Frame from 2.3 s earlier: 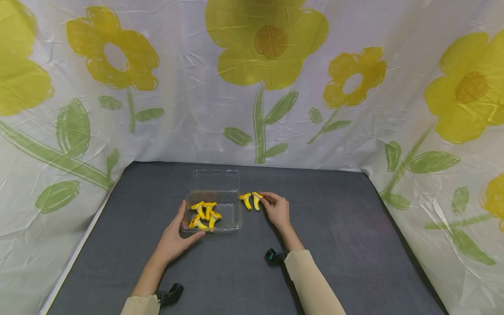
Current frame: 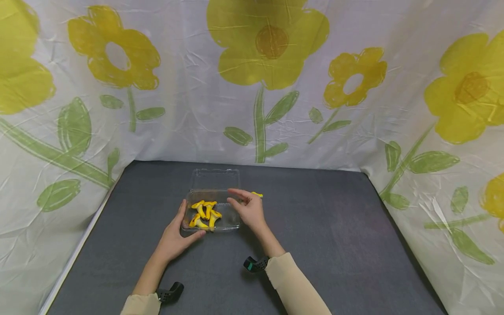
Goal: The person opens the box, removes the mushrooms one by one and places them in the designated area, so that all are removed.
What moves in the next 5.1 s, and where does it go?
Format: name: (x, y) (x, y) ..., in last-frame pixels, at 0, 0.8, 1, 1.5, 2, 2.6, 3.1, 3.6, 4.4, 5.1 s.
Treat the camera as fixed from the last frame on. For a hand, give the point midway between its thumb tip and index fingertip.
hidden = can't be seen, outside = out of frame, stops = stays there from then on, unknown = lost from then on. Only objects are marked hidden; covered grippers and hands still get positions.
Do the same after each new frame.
yellow chanterelle mushroom: (213, 218) (213, 218) (213, 218) (212, 219) (215, 219) (215, 215) (222, 210) (231, 204) (253, 201) (264, 199)
right hand: (224, 195) (211, 207) (210, 211) (210, 215) (212, 212) (212, 208) (221, 205) (232, 200) (253, 196) (264, 195)

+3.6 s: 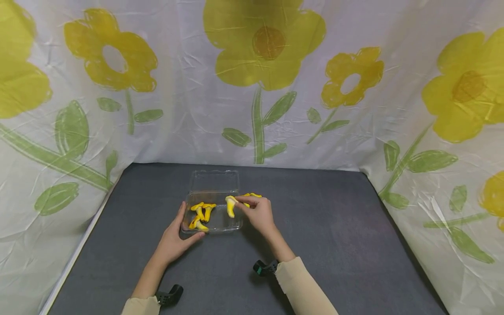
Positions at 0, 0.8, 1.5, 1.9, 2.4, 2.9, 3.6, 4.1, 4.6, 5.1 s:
yellow chanterelle mushroom: (230, 206) (252, 202) (263, 200) (267, 200) stops
right hand: (231, 201) (252, 196) (263, 196) (266, 196) (265, 198) (266, 199) (266, 199) (265, 199) (261, 191) (241, 193)

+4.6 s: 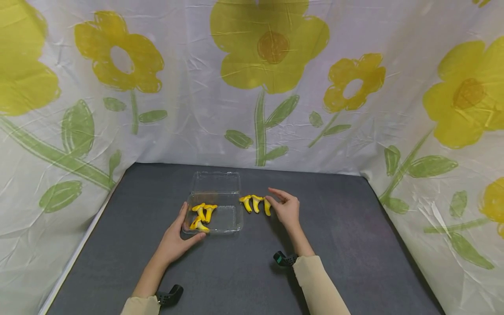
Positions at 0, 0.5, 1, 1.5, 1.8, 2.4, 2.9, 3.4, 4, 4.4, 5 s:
deep yellow chanterelle mushroom: (209, 212) (209, 212) (209, 212) (209, 212) (209, 212) (210, 212) (211, 212) (211, 211) (211, 206) (217, 205) (242, 200)
right hand: (262, 193) (243, 194) (223, 198) (212, 198) (209, 201) (208, 206) (209, 206) (209, 205) (209, 201) (215, 200) (242, 195)

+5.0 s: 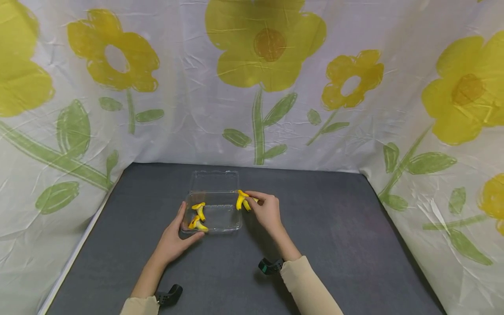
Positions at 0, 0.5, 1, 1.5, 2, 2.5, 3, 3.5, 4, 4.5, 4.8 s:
deep yellow chanterelle mushroom: (240, 199) (250, 206) (248, 216) stops
right hand: (241, 195) (250, 202) (247, 210) (245, 213) (246, 214) (246, 214) (246, 214) (245, 215) (241, 206) (225, 199) (213, 197)

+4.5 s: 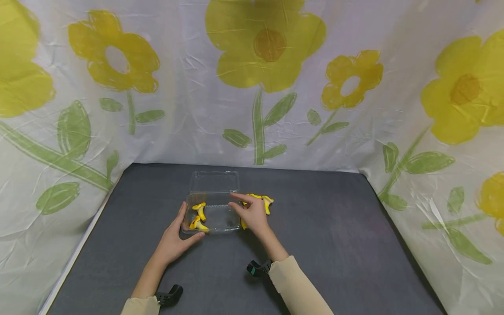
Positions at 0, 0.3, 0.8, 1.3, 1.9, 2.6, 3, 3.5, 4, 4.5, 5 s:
yellow chanterelle mushroom: (200, 210) (200, 210) (200, 210) (200, 210) (199, 211) (199, 210) (199, 209) (200, 206) (202, 204) (212, 205) (223, 205)
right hand: (225, 199) (214, 198) (203, 196) (196, 201) (198, 205) (198, 205) (199, 204) (199, 201) (201, 199) (211, 201) (223, 201)

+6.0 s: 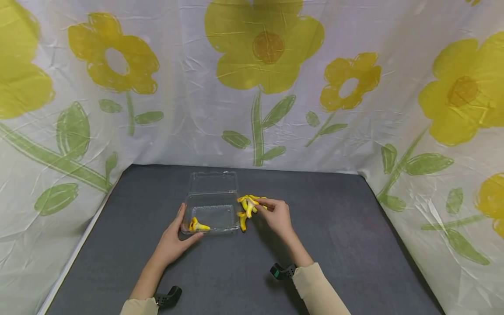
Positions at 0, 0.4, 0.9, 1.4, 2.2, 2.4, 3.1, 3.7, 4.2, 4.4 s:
yellow chanterelle mushroom: (250, 207) (257, 213) (258, 221) (256, 221) (254, 221) (254, 221) (254, 226) stops
right hand: (250, 202) (256, 209) (257, 215) (255, 216) (255, 216) (255, 216) (256, 217) (251, 204) (229, 199) (221, 197)

